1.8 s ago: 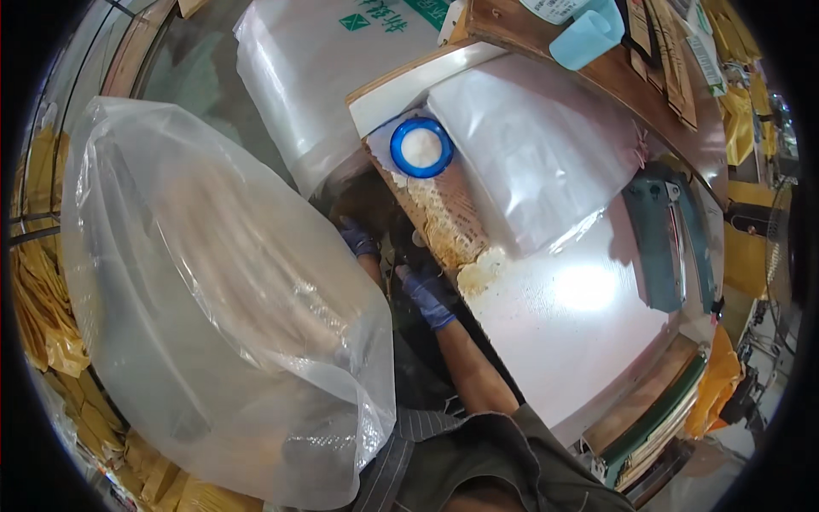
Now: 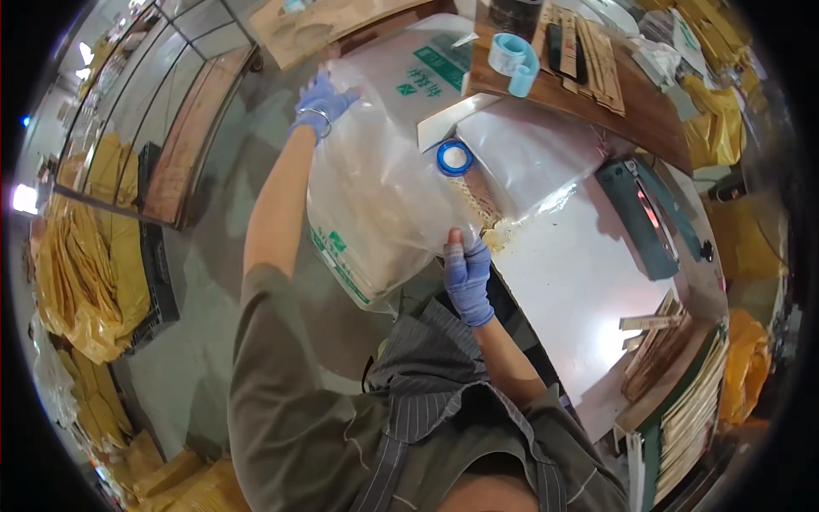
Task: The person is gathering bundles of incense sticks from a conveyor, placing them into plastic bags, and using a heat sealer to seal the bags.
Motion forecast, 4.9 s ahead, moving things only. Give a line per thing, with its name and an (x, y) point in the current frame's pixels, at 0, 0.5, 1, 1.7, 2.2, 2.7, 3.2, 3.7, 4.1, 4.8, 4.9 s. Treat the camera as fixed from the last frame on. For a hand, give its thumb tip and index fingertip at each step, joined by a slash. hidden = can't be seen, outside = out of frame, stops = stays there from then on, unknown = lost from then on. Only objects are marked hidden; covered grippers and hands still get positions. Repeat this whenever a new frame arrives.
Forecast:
large clear plastic sack: (377, 205) (306, 231) (361, 202) stops
bundle of paper-wrapped sticks: (685, 397) (685, 397) (707, 396) (691, 363) (653, 339) (709, 349) (592, 375) (554, 349) (550, 347) (537, 373) (555, 375)
small clear plastic bag: hidden hidden hidden hidden hidden hidden (580, 191) (568, 174) (598, 224) (591, 313) (591, 357)
left hand: (348, 86)/(317, 71) (254, 93)/(260, 92) (577, 369)/(589, 330) (676, 315)/(666, 308) (666, 322)/(661, 305) (657, 367)/(698, 271) (610, 326)/(594, 314) (557, 207)/(550, 204) (547, 219)/(540, 218) (535, 337)/(566, 341) (519, 380)/(552, 398)
right hand: (444, 235)/(442, 241) (330, 352)/(344, 345) (701, 350)/(717, 352) (694, 361)/(695, 367) (666, 320)/(655, 309) (664, 368)/(715, 332) (641, 327)/(626, 310) (584, 275)/(571, 278) (585, 274)/(569, 271) (578, 350)/(564, 322) (563, 407)/(559, 384)

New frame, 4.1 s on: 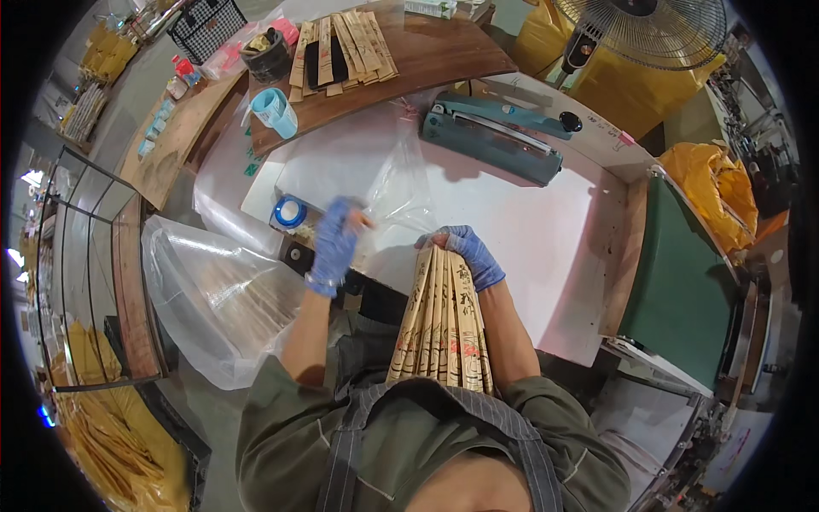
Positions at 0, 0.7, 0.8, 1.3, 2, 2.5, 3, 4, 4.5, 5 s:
bundle of paper-wrapped sticks: (440, 320) (455, 345) (481, 336) (561, 269) (544, 256) (455, 202) (453, 212) (477, 180) stops
small clear plastic bag: (401, 195) (457, 271) (494, 306) (568, 272) (552, 241) (457, 199) (456, 205) (460, 194) stops
small clear plastic bag: hidden hidden hidden hidden hidden (349, 160) (376, 172) (437, 173) hidden hidden
left hand: (377, 214)/(373, 217) (437, 315)/(458, 306) (444, 360)/(480, 362) (500, 139)/(505, 144) (557, 222)/(558, 212) (403, 159)/(400, 142) (392, 183)/(391, 175) (395, 209)/(397, 200) (502, 186)/(484, 157) (512, 187)/(511, 166)
right hand: (440, 237)/(427, 244) (477, 307)/(454, 289) (507, 361)/(496, 342) (620, 265)/(632, 257) (581, 116)/(582, 119) (560, 136)/(556, 132) (413, 200)/(424, 189) (488, 203)/(508, 191) (508, 306)/(529, 296) (516, 303)/(539, 295)

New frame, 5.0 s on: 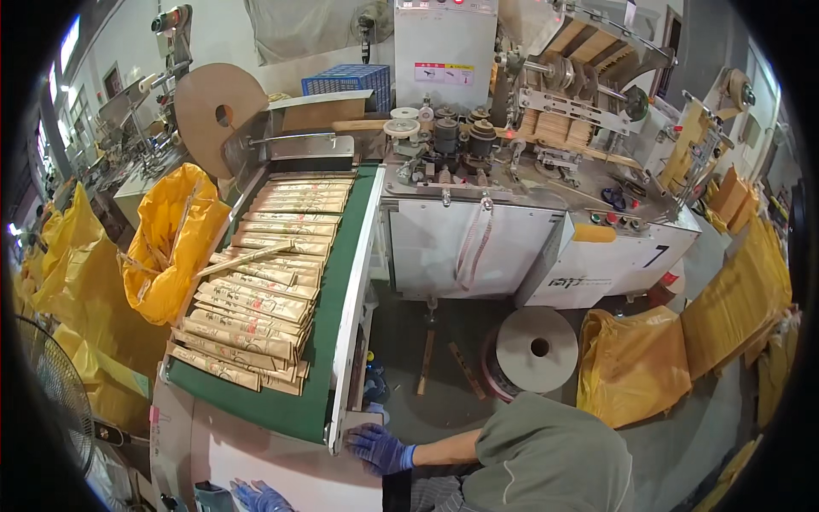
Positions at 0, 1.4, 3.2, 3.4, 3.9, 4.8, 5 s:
bundle of paper-wrapped sticks: (262, 284) (262, 284) (217, 501) outside outside (397, 507) (393, 511)
small clear plastic bag: hidden hidden outside outside outside (311, 488) (328, 485)
left hand: (258, 480)/(238, 480) (247, 457)/(234, 459) (274, 495)/(226, 475) outside/(228, 493) outside (396, 491)/(399, 478) (393, 504)/(381, 508)
right hand: (366, 463)/(348, 445) (330, 377)/(296, 363) (314, 494)/(240, 450) (338, 510)/(226, 441) outside (372, 465)/(354, 470) (370, 469)/(368, 480)

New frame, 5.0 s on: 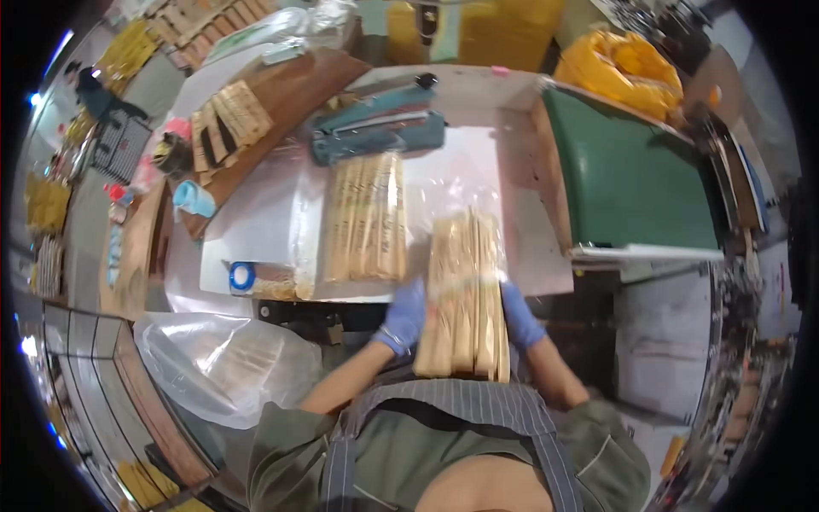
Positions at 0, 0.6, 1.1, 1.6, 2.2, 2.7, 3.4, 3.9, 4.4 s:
large clear plastic sack: (228, 365) (228, 365) (228, 365) (228, 365) (228, 365) (226, 382) (214, 368) (225, 369) hidden
bundle of paper-wrapped sticks: (366, 218) (366, 218) (366, 218) (380, 231) (398, 247) (232, 272) (200, 377) (231, 357) hidden
small clear plastic bag: (366, 215) (366, 215) (366, 215) (382, 229) (401, 247) (244, 258) (206, 372) (234, 355) hidden
bundle of paper-wrapped sticks: (463, 297) (460, 168) (495, 207) (368, 187) (364, 218) (115, 372) (142, 429) (201, 372) hidden
small clear plastic bag: (461, 237) (450, 161) (464, 201) (377, 206) (390, 217) (195, 204) (181, 375) (223, 358) hidden
left hand: (434, 298)/(427, 287) (386, 105)/(397, 113) (462, 187)/(455, 165) (356, 177)/(349, 171) (372, 232)/(356, 215) (204, 357)/(201, 353) (171, 335)/(162, 312) (158, 331)/(167, 320) (420, 327)/(456, 340)
right hand: (492, 276)/(474, 275) (504, 119)/(512, 110) (452, 69)/(461, 71) (439, 101)/(437, 99) (414, 209)/(426, 199) (247, 286)/(246, 207) (221, 393)/(190, 341) (236, 371)/(233, 345) (660, 331)/(665, 334)

